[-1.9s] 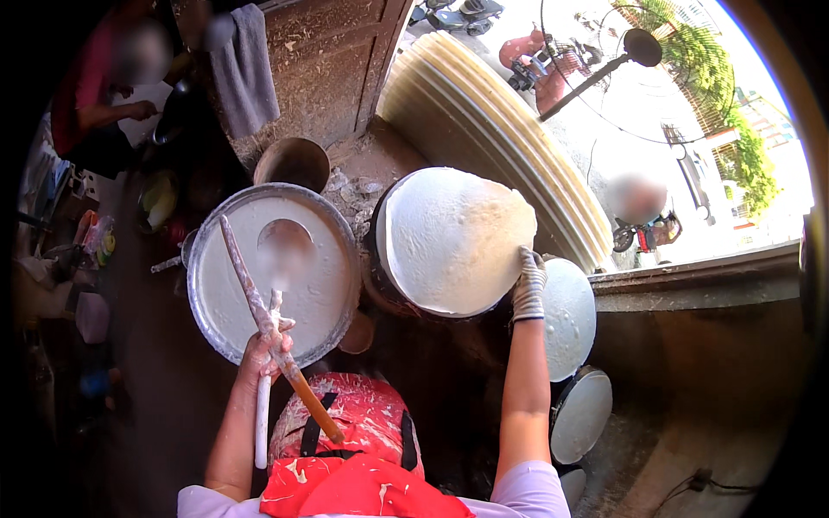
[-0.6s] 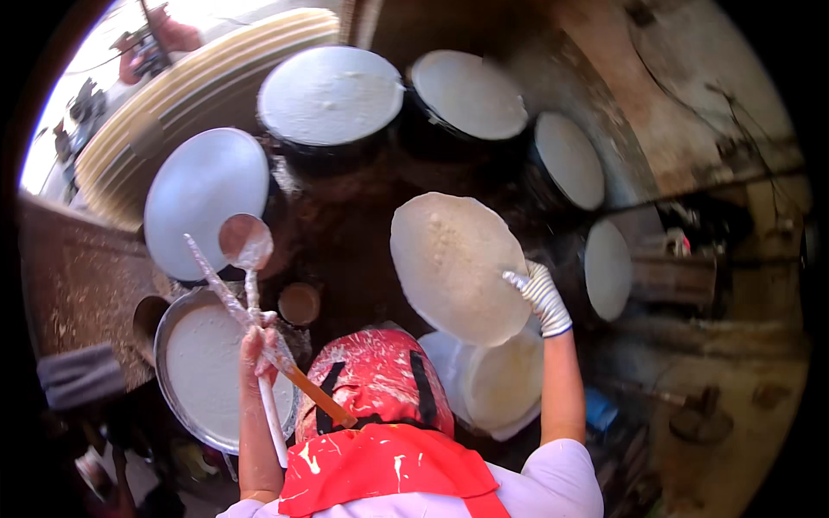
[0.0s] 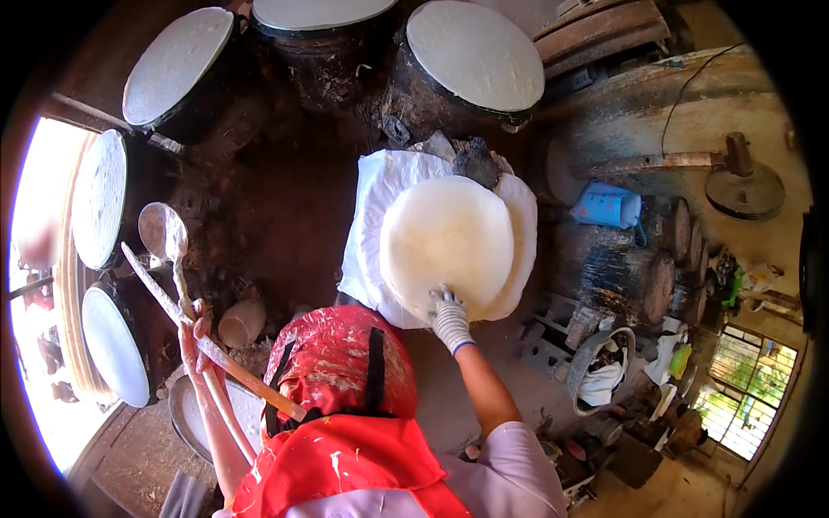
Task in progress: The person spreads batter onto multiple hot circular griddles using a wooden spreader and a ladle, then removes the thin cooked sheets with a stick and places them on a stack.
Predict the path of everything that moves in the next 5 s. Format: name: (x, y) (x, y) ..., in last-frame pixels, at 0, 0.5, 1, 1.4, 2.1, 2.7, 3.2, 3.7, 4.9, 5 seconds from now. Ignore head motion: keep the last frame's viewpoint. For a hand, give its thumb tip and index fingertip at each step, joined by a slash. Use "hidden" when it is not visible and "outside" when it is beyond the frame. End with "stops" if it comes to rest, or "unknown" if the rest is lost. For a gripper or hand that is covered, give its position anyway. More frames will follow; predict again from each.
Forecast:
thin round cooked sheet: (447, 249) (433, 239) (388, 240) (388, 240) hidden hidden hidden hidden hidden hidden
metal ladle with long white handle: (193, 324) (203, 355) (235, 411) (266, 408) (303, 412) (293, 376) (279, 373) (288, 387) (288, 395) (266, 414)
long flat wooden spreader: (207, 344) (215, 363) (188, 380) (210, 370) (215, 352) (201, 355) (207, 359) (216, 359) (201, 365) (196, 359)
left hand: (179, 324)/(199, 303) (190, 357)/(204, 336) (216, 407)/(230, 394) (249, 401)/(261, 400) (286, 416)/(296, 404) (273, 384)/(277, 376) (271, 377)/(274, 367) (283, 392)/(288, 379) (283, 392)/(294, 393) (257, 408)/(267, 408)
right hand: (432, 314)/(433, 292) (391, 267)/(404, 251) (234, 392)/(236, 386) (225, 356)/(219, 348) (239, 343)/(241, 337) (219, 336)/(219, 331) (222, 337)/(226, 332) (234, 341)/(242, 334) (230, 331)/(229, 332) (229, 333)/(225, 334)

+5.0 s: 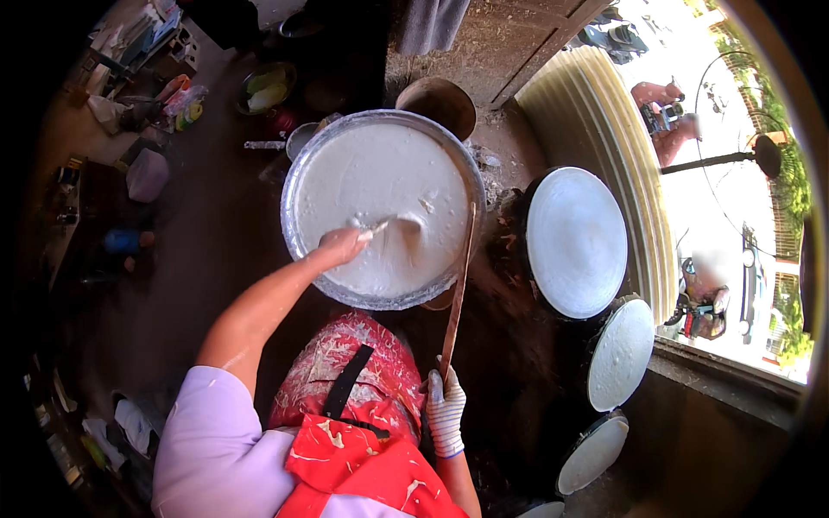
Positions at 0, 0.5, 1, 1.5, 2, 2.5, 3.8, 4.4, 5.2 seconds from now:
metal ladle with long white handle: (354, 241) (330, 249) (346, 218) (322, 257) (323, 211) (302, 268) (320, 287) (381, 230) (384, 192)
long flat wooden spreader: (459, 295) (442, 292) (462, 312) (451, 301) (463, 313) (443, 294) (469, 319) (478, 334) (469, 318)
left hand: (366, 244)/(356, 244) (342, 251)/(332, 253) (360, 224)/(348, 224) (334, 265)/(323, 263) (339, 207)/(329, 210) (315, 269)/(307, 277) (341, 289)/(328, 289) (393, 223)/(383, 227) (402, 185)/(389, 188)
right hand: (434, 375)/(438, 359) (412, 376)/(416, 361) (430, 396)/(433, 383) (428, 393)/(428, 377) (436, 398)/(436, 384) (419, 383)/(418, 370) (459, 405)/(457, 390) (453, 415)/(452, 402) (450, 402)/(453, 386)

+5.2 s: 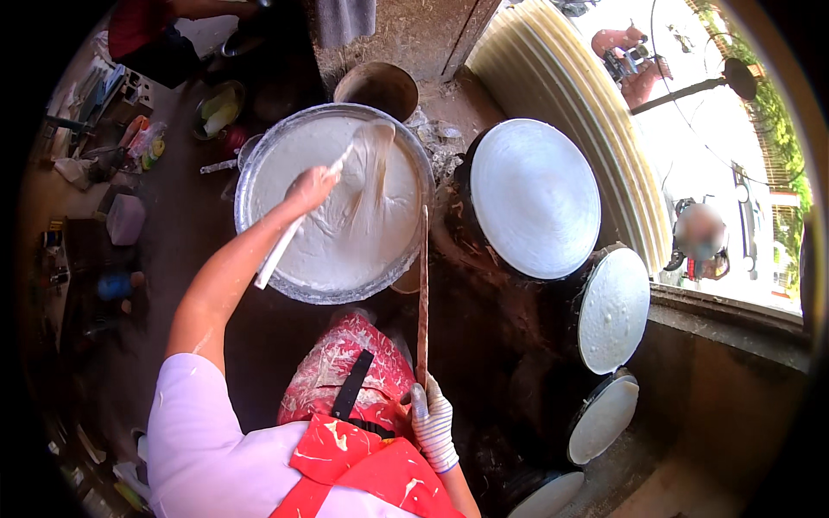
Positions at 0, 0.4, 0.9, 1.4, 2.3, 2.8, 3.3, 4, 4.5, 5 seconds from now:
metal ladle with long white handle: (321, 186) (298, 269) (332, 238) (292, 287) (321, 263) (323, 256) (328, 279) (216, 305) (290, 285) (286, 300)
long flat wooden spreader: (424, 298) (446, 345) (422, 300) (433, 310) (383, 286) (379, 268) (382, 280) (375, 257) (407, 268) (393, 275)
left hand: (337, 176)/(327, 182) (308, 269)/(304, 277) (342, 241)/(337, 237) (302, 281)/(297, 292) (331, 254)/(327, 268) (331, 251)/(328, 264) (335, 263)/(341, 277) (207, 298)/(244, 273) (298, 265)/(309, 277) (286, 280)/(304, 290)
right hand: (417, 388)/(419, 371) (448, 401)/(457, 390) (426, 318)/(424, 300) (443, 341)/(445, 326) (401, 318)/(404, 313) (404, 307)/(407, 301) (407, 317)/(408, 308) (452, 371)/(451, 331) (451, 388)/(460, 355) (429, 384)/(413, 371)

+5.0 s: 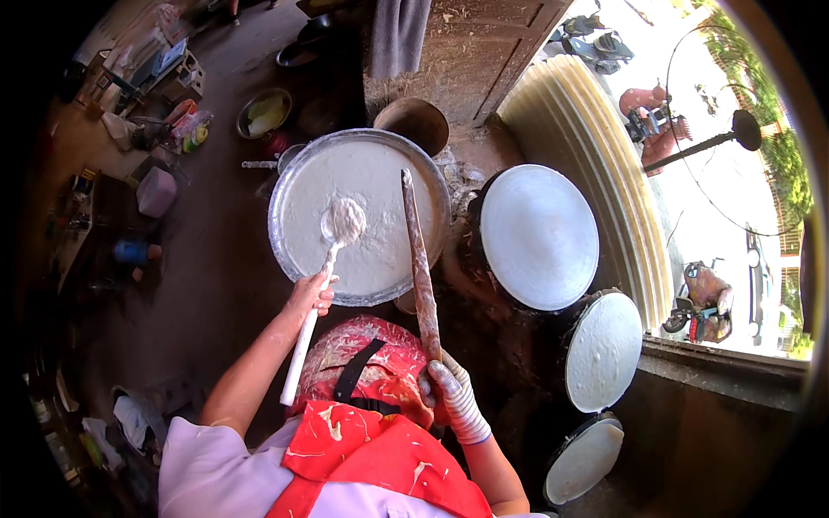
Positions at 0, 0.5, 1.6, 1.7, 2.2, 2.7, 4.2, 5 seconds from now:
metal ladle with long white handle: (321, 285) (336, 264) (556, 298) (557, 299) (544, 288) (550, 254) (507, 221) (490, 214)
long flat wooden spreader: (421, 272) (441, 288) (553, 344) (551, 343) (543, 323) (555, 320) (578, 263) (549, 239)
left hand: (326, 267)/(337, 280) (337, 264)/(349, 272) (577, 296)/(573, 293) (574, 300)/(572, 295) (559, 295)/(565, 279) (563, 261)/(568, 247) (526, 226)/(524, 208) (504, 214)/(494, 213)
right hand: (435, 363)/(422, 354) (436, 374)/(425, 365) (510, 396)/(533, 385) (507, 390)/(532, 380) (499, 355)/(521, 350) (505, 341)/(519, 341) (538, 291)/(546, 289) (533, 285)/(536, 276)

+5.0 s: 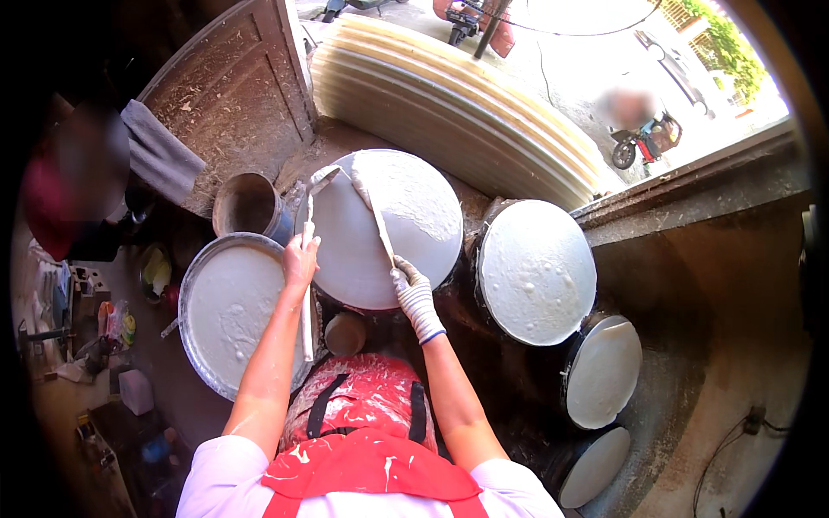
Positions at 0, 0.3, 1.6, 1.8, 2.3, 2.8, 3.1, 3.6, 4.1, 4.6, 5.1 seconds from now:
metal ladle with long white handle: (308, 249) (302, 265) (265, 296) (267, 300) (266, 306) (277, 342) (284, 343) (232, 343) (257, 349) (278, 350) (293, 357)
long flat wooden spreader: (380, 220) (409, 205) (368, 196) (351, 218) (348, 240) (382, 274) (390, 304) (323, 294) (342, 314) (420, 297) (384, 323)
left hand: (319, 239)/(313, 244) (307, 250)/(310, 258) (267, 287)/(275, 288) (266, 287)/(275, 288) (266, 295)/(274, 298) (283, 339)/(284, 348) (293, 337)/(298, 342) (233, 342)/(247, 337) (255, 350)/(270, 349) (270, 344)/(291, 344) (277, 350)/(308, 350)
right hand: (393, 272)/(394, 260) (419, 262)/(419, 249) (421, 233)/(414, 224) (412, 238)/(405, 230) (415, 252)/(407, 245) (442, 289)/(438, 278) (427, 349)/(431, 332) (321, 341)/(317, 336) (358, 367)/(351, 368) (441, 346)/(431, 355) (429, 362)/(424, 371)

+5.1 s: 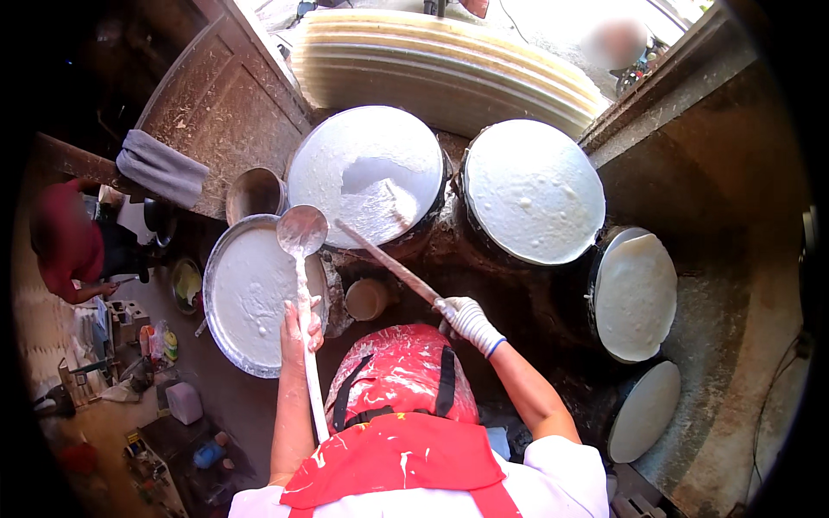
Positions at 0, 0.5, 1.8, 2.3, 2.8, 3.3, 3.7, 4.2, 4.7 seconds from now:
metal ladle with long white handle: (304, 308) (297, 303) (288, 303) (286, 306) (291, 303) (298, 305) (303, 274) (309, 261) (265, 261)
long flat wooden spreader: (392, 265) (417, 245) (427, 196) (376, 197) (419, 203) (408, 203) (386, 181) (414, 224) (372, 278)
left hand: (287, 302)/(320, 301) (289, 301)/(314, 294) (279, 301)/(304, 297) (270, 303)/(300, 302) (275, 299)/(305, 298) (282, 299)/(312, 295) (292, 263)/(315, 260) (312, 241)/(323, 252) (257, 230)/(279, 225)
right hand: (444, 297)/(442, 310) (468, 271)/(464, 288) (432, 252)/(439, 230) (401, 249)/(402, 227) (424, 267)/(428, 247) (428, 271)/(426, 249) (432, 224)/(426, 213) (448, 274)/(440, 265) (406, 342)/(405, 319)

